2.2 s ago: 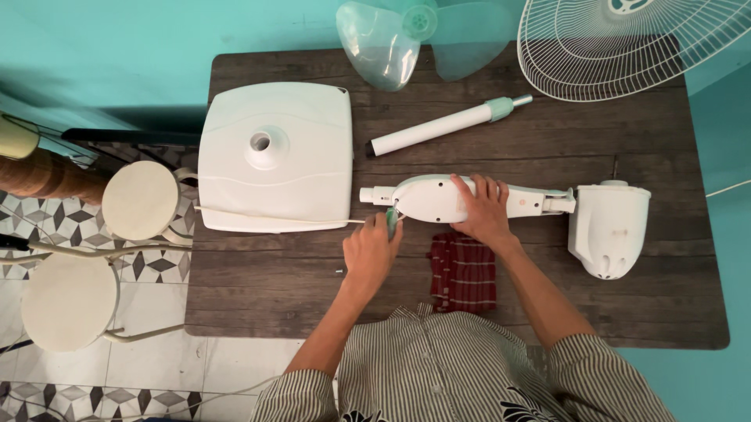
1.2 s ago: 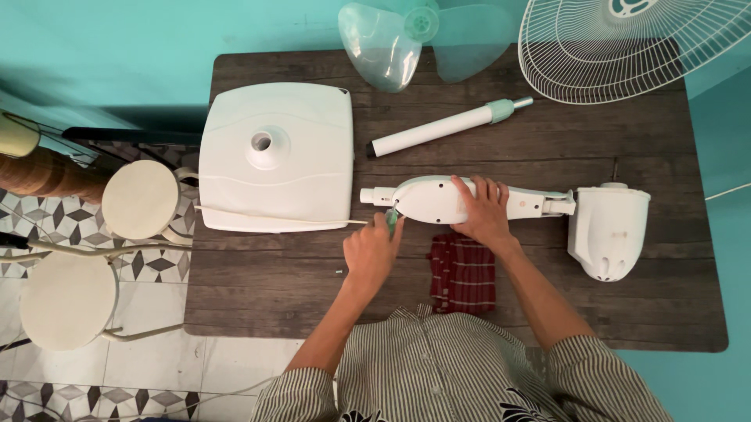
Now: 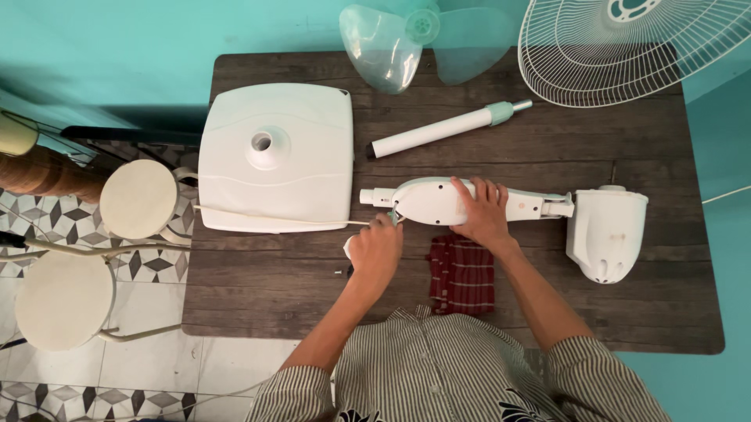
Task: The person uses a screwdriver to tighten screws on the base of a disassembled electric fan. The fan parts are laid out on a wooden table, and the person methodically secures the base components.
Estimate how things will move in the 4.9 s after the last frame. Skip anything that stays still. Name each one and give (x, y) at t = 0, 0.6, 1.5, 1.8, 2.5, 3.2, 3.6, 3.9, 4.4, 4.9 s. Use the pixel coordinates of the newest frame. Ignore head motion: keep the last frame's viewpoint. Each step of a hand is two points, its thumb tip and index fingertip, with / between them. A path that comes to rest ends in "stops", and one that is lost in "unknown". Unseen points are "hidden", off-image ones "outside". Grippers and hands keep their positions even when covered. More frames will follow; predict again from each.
left hand: (400, 225)/(380, 225) (400, 230)/(386, 229) (398, 231)/(388, 228) (397, 225)/(382, 230) (392, 229)/(384, 230) (387, 245)/(383, 223) (392, 228)/(380, 235) (397, 237)/(381, 223) (394, 231)/(383, 232) (393, 239)/(383, 219)

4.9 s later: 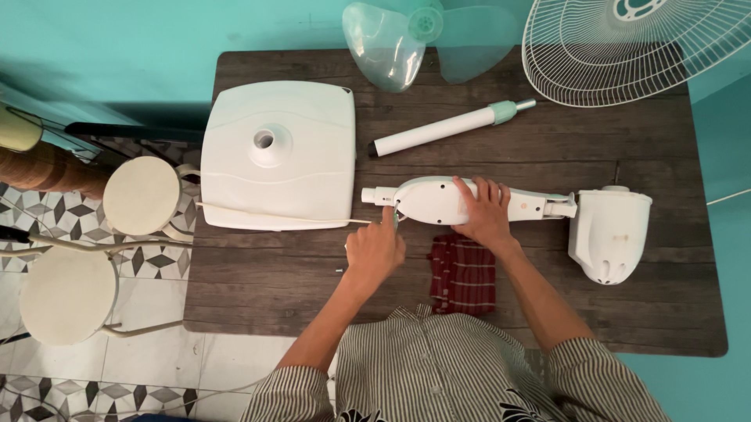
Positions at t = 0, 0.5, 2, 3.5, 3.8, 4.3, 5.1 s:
left hand: (394, 238)/(384, 218) (396, 228)/(382, 230) (398, 235)/(386, 225) (401, 218)/(382, 222) (405, 224)/(390, 216) (400, 226)/(381, 227) (399, 230)/(382, 228)

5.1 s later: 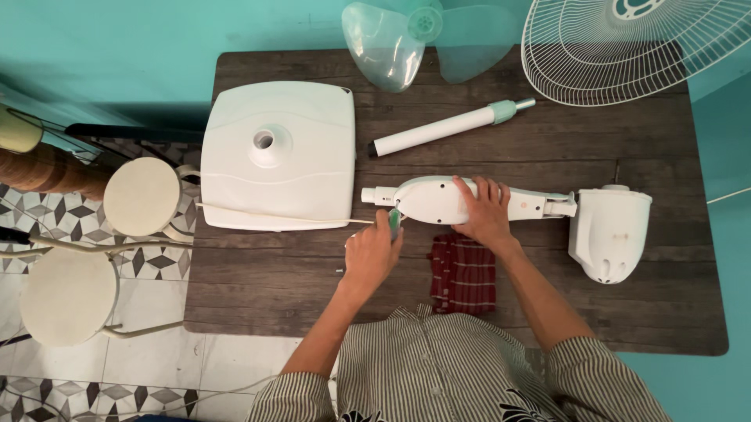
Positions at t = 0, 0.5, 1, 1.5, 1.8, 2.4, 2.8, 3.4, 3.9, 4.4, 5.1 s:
left hand: (400, 230)/(383, 228) (400, 226)/(384, 210) (407, 227)/(382, 218) (397, 228)/(382, 225) (403, 222)/(381, 228) (397, 230)/(381, 230) (399, 224)/(385, 218) (395, 229)/(380, 229) (406, 229)/(388, 219) (395, 236)/(381, 231) (403, 238)/(383, 226)

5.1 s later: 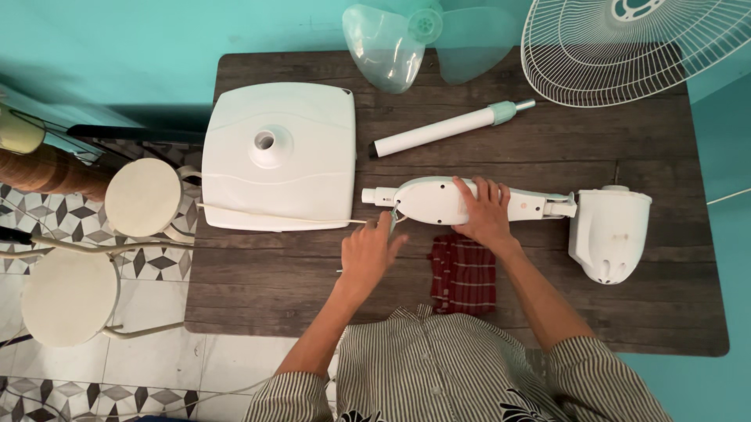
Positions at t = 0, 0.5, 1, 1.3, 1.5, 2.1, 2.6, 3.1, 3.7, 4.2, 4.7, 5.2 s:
left hand: (403, 238)/(383, 226) (395, 234)/(381, 229) (404, 233)/(390, 218) (392, 237)/(384, 220) (395, 234)/(381, 227) (405, 228)/(388, 219) (396, 235)/(381, 227) (400, 225)/(383, 211) (397, 229)/(380, 228) (398, 238)/(385, 219) (398, 226)/(380, 233) (389, 241)/(384, 219)

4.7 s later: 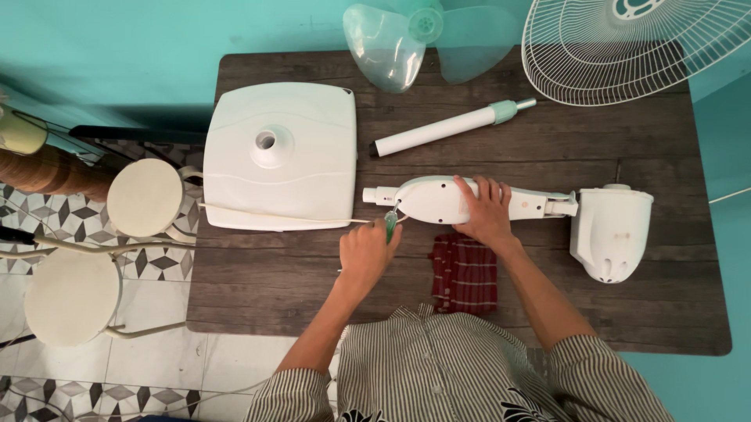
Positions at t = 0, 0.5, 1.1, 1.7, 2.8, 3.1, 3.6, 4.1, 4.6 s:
left hand: (398, 225)/(380, 233) (389, 240)/(384, 218) (399, 228)/(383, 209) (390, 238)/(381, 223) (383, 236)/(383, 220) (395, 232)/(381, 229) (399, 226)/(379, 238) (400, 226)/(381, 235) (393, 230)/(384, 222)

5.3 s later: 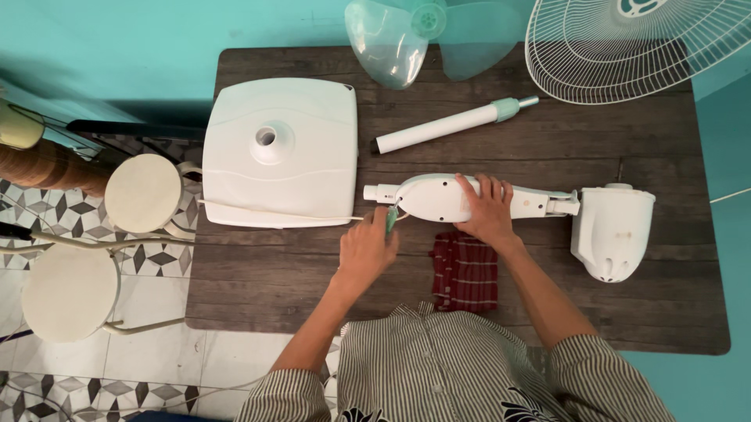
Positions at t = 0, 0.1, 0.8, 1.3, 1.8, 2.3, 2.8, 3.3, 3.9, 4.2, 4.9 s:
left hand: (394, 232)/(383, 219) (393, 230)/(382, 218) (399, 234)/(384, 215) (397, 224)/(379, 227) (377, 241)/(382, 217) (399, 229)/(382, 230) (392, 231)/(381, 220) (402, 239)/(384, 214) (397, 224)/(376, 233) (403, 227)/(385, 207) (397, 225)/(378, 222)

